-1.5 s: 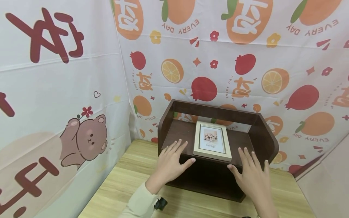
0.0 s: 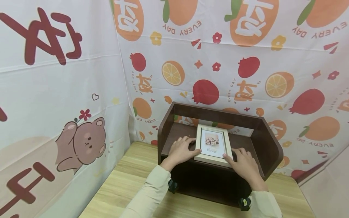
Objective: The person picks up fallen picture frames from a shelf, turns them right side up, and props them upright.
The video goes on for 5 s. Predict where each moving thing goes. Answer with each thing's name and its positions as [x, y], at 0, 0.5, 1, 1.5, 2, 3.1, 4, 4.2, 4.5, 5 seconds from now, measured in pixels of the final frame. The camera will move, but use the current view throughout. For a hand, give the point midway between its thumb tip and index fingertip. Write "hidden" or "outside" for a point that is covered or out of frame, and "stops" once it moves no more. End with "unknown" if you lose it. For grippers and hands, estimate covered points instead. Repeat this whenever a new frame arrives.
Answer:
cream wooden picture frame: [213, 144] [213, 144] [213, 144] [213, 143] [213, 142] [216, 136] [218, 135] [218, 135] stops

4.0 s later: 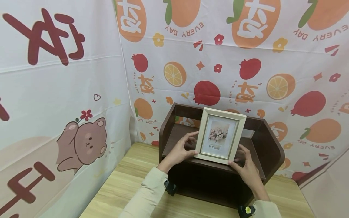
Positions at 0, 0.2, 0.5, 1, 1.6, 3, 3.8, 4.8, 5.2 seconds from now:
left hand: [189, 143] [189, 143] [189, 144] [188, 144] [189, 147] [188, 150] [190, 152] [194, 155] [193, 155]
right hand: [225, 153] [225, 153] [226, 154] [225, 155] [229, 154] [237, 131] [237, 127] [239, 125] [236, 124]

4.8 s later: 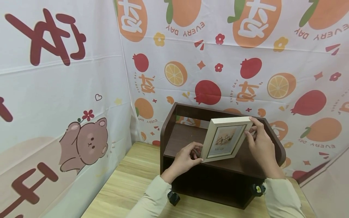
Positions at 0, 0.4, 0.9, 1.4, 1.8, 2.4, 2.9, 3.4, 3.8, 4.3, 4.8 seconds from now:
cream wooden picture frame: [225, 139] [224, 139] [225, 139] [225, 140] [226, 140] [226, 140] [227, 139] [228, 139] [230, 139] [234, 139] [237, 139]
left hand: [195, 154] [195, 154] [194, 155] [194, 155] [195, 155] [195, 156] [197, 158] [202, 161] [207, 161] [212, 163] [217, 162]
right hand: [240, 125] [237, 123] [213, 126] [210, 126] [211, 126] [209, 127] [211, 127] [218, 128] [223, 128] [226, 129] [232, 130]

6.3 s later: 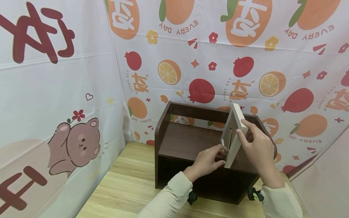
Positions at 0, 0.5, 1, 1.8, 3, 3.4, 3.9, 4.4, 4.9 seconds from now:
cream wooden picture frame: [233, 136] [233, 135] [232, 135] [229, 135] [223, 135] stops
left hand: [219, 158] [218, 157] [213, 155] [200, 150] [197, 148] [195, 146] [194, 143] [193, 140] [193, 139]
right hand: [231, 126] [230, 126] [228, 126] [222, 126] [211, 125] [208, 124] [205, 122] [203, 121] [201, 121]

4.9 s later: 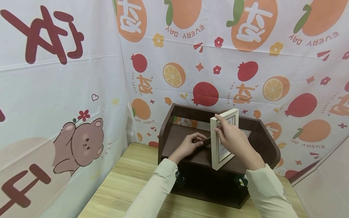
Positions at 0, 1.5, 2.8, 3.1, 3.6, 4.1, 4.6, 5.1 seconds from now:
left hand: [196, 141] [203, 155] [203, 154] [201, 153] [196, 150] [192, 147] stops
right hand: [206, 123] [206, 124] [204, 121] [206, 119] [213, 116] [227, 118] stops

